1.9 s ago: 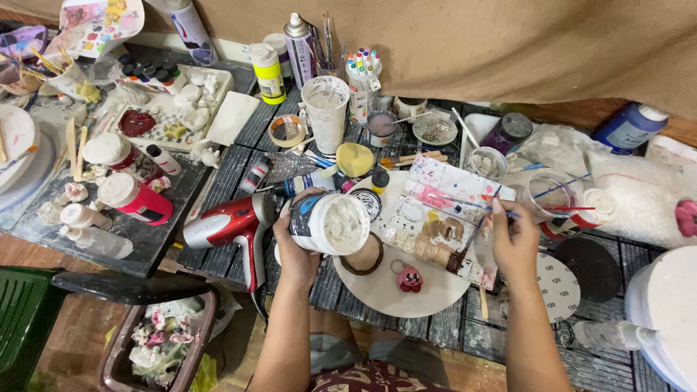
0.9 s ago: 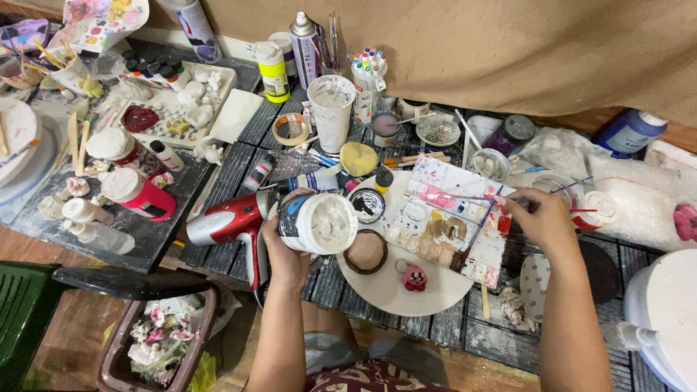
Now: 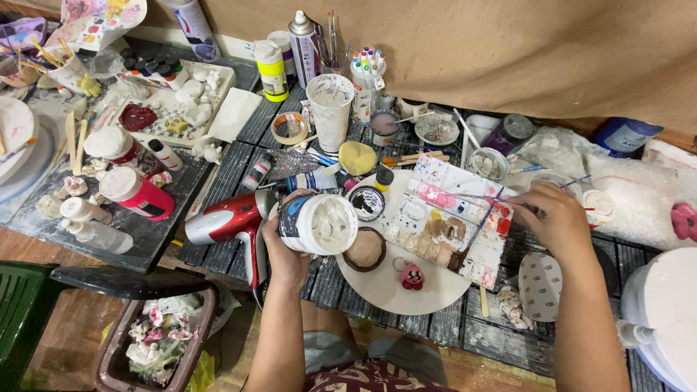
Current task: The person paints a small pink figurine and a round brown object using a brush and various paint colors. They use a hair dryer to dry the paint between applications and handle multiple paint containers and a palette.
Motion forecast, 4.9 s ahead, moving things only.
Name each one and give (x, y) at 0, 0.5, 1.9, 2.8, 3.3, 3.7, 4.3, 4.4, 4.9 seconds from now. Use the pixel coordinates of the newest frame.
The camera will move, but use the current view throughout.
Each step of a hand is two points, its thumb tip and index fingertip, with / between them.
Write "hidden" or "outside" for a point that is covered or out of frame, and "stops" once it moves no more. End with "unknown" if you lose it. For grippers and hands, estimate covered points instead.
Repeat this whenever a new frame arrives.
blue-handled paintbrush: (479, 197) (478, 204) (457, 216) (479, 212) (478, 211) (482, 210) (504, 204) (510, 209) (483, 219)
left hand: (274, 213)/(306, 195) (276, 214)/(310, 197) (266, 217)/(300, 199) (262, 218)/(295, 199) (263, 218)/(296, 200) (264, 218)/(298, 201) (264, 221)/(304, 205) (263, 217)/(310, 208) (280, 229)/(313, 209)
right hand: (514, 209)/(513, 200) (495, 215)/(495, 208) (491, 245)/(487, 235) (509, 236)/(505, 227) (522, 237)/(506, 223) (522, 228)/(512, 218) (540, 224)/(537, 213) (541, 228)/(538, 221) (518, 245)/(516, 246)

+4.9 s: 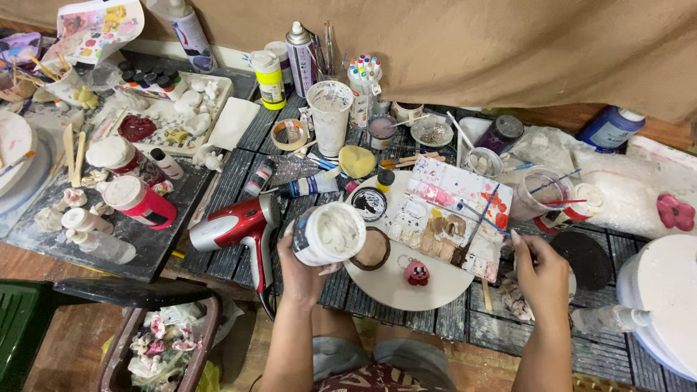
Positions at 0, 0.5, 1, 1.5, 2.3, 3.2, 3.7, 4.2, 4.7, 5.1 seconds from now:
white paint jar with dark label: (328, 234) (339, 240) (339, 239) (335, 241) (334, 243) (315, 265) (316, 306) (276, 321) (278, 318) (269, 309)
blue-handled paintbrush: (481, 217) (478, 216) (473, 214) (469, 211) (473, 207) (522, 216) (496, 271) (595, 334) (533, 338) (419, 258)
left hand: (286, 231)/(317, 212) (297, 231)/(331, 215) (297, 231)/(327, 214) (295, 234)/(326, 217) (293, 237)/(325, 219) (279, 252)/(321, 240) (283, 296)/(320, 281) (248, 320)/(283, 297) (247, 324)/(270, 286) (240, 318)/(256, 288)
right hand: (516, 240)/(514, 241) (511, 230)/(515, 228) (509, 227)/(513, 221) (511, 229)/(513, 220) (505, 223)/(506, 213) (541, 240)/(539, 239) (503, 309)/(488, 317) (532, 335)/(547, 343) (473, 330)/(514, 317) (369, 285)/(405, 259)

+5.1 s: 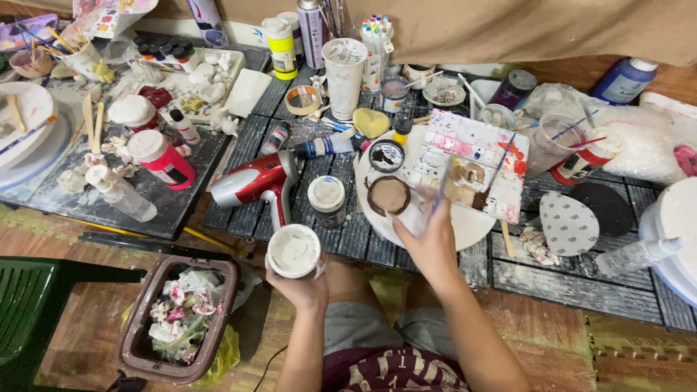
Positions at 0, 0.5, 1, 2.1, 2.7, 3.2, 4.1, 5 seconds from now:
white paint jar with dark label: (294, 253) (299, 251) (317, 249) (451, 207) (438, 172) (435, 165) (363, 108) (337, 154)
black jar lid: (386, 156) (380, 154) (381, 169) (488, 204) (468, 166) (472, 155) (367, 93) (339, 144)
blue-handled paintbrush: (442, 187) (384, 112) (408, 129) (487, 210) (475, 104) (462, 137) (499, 76) (659, 197)
left hand: (266, 260)/(280, 234) (266, 257)/(282, 229) (277, 257)/(293, 225) (421, 201)/(426, 185) (436, 189)/(421, 158) (409, 161)/(409, 139) (372, 140)/(360, 90) (333, 162)/(319, 130)
right hand: (392, 218)/(428, 190) (366, 167)/(397, 148) (372, 190)/(400, 158) (495, 202)/(489, 175) (477, 143)/(472, 151) (477, 144)/(473, 128) (504, 71)/(463, 88) (659, 247)/(641, 253)

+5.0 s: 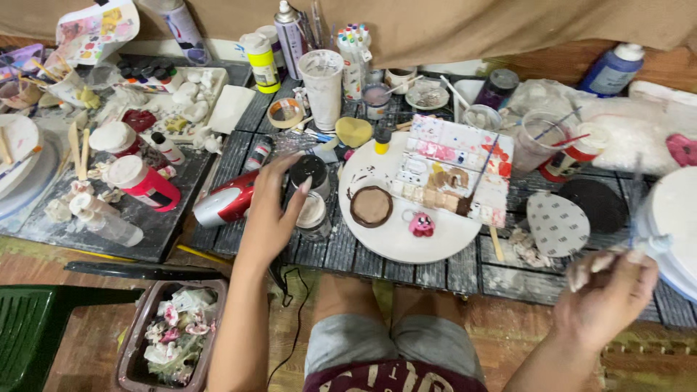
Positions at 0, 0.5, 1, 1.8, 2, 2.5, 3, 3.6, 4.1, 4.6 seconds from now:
blue-handled paintbrush: (635, 207) (691, 226) outside (585, 114) (584, 113) (610, 117) (614, 123) (619, 127) (513, 190) hidden
red paint jar: (568, 159) (568, 159) (568, 159) (568, 159) (568, 159) (568, 159) (574, 163) (558, 178) (451, 240) (424, 251)
white lid with red inside: (590, 138) (590, 138) (590, 138) (590, 138) (590, 138) (590, 138) (599, 141) (601, 147) (491, 215) (477, 236)
left hand: (302, 190)/(286, 159) (328, 222)/(287, 210) (404, 244)/(398, 226) (482, 246)/(497, 240) (472, 244)/(485, 239) (468, 244)/(479, 238) (471, 248)/(480, 244) (564, 229)/(504, 150) (454, 273)/(478, 206) (412, 288)/(429, 227)
right hand: (638, 260)/(621, 266) (689, 298)/(673, 300) outside (572, 129)/(602, 113) (568, 136)/(602, 124) (595, 146)/(609, 121) (591, 161)/(605, 125) (555, 166)/(614, 125) (465, 230)/(508, 198) (494, 266)/(471, 215)

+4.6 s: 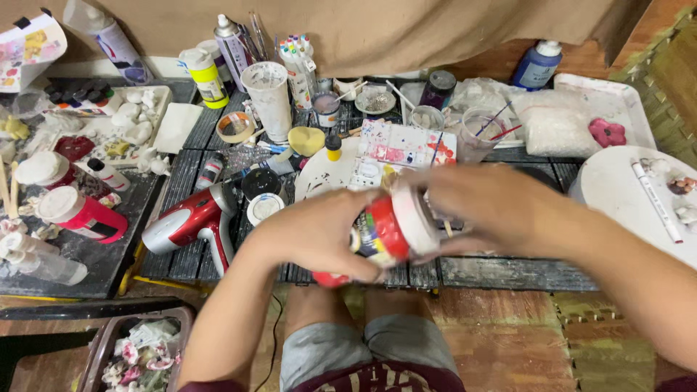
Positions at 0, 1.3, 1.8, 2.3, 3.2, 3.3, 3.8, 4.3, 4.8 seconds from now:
red paint jar: (370, 240) (353, 241) (369, 209) (363, 196) (345, 227) (345, 228) (345, 231) stops
white lid with red inside: (415, 219) (491, 217) (473, 244) stops
left hand: (365, 278)/(378, 218) (335, 267)/(380, 237) (381, 243)/(364, 185) (370, 221)/(358, 179) (363, 243)/(327, 208) stops
right hand: (438, 247)/(411, 201) (485, 252)/(487, 211) (515, 232)/(528, 218) unknown

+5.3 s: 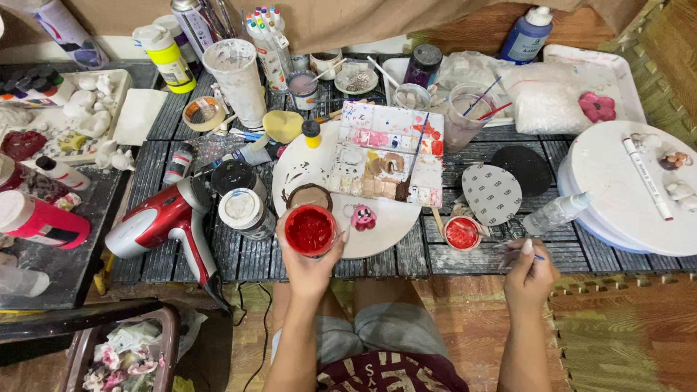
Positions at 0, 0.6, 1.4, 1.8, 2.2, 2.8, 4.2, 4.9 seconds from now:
blue-handled paintbrush: (518, 250) (527, 248) (542, 261) (448, 289) (454, 280) (520, 208) (394, 117) (391, 116)
red paint jar: (309, 232) (307, 234) (367, 253) (380, 255) (379, 255) (335, 242) (279, 249) (278, 249)
left hand: (345, 238)/(299, 210) (342, 237)/(296, 211) (379, 256)/(353, 224) (382, 263)/(364, 227) (381, 265)/(364, 227) (355, 253)/(318, 217) (308, 248)/(262, 231) (307, 249)/(265, 231)
right hand: (529, 244)/(515, 249) (532, 241)/(517, 249) (598, 260)/(560, 264) (485, 317)/(470, 293) (510, 299)/(478, 289) (556, 207)/(530, 205) (401, 106)/(401, 108) (395, 105)/(396, 113)

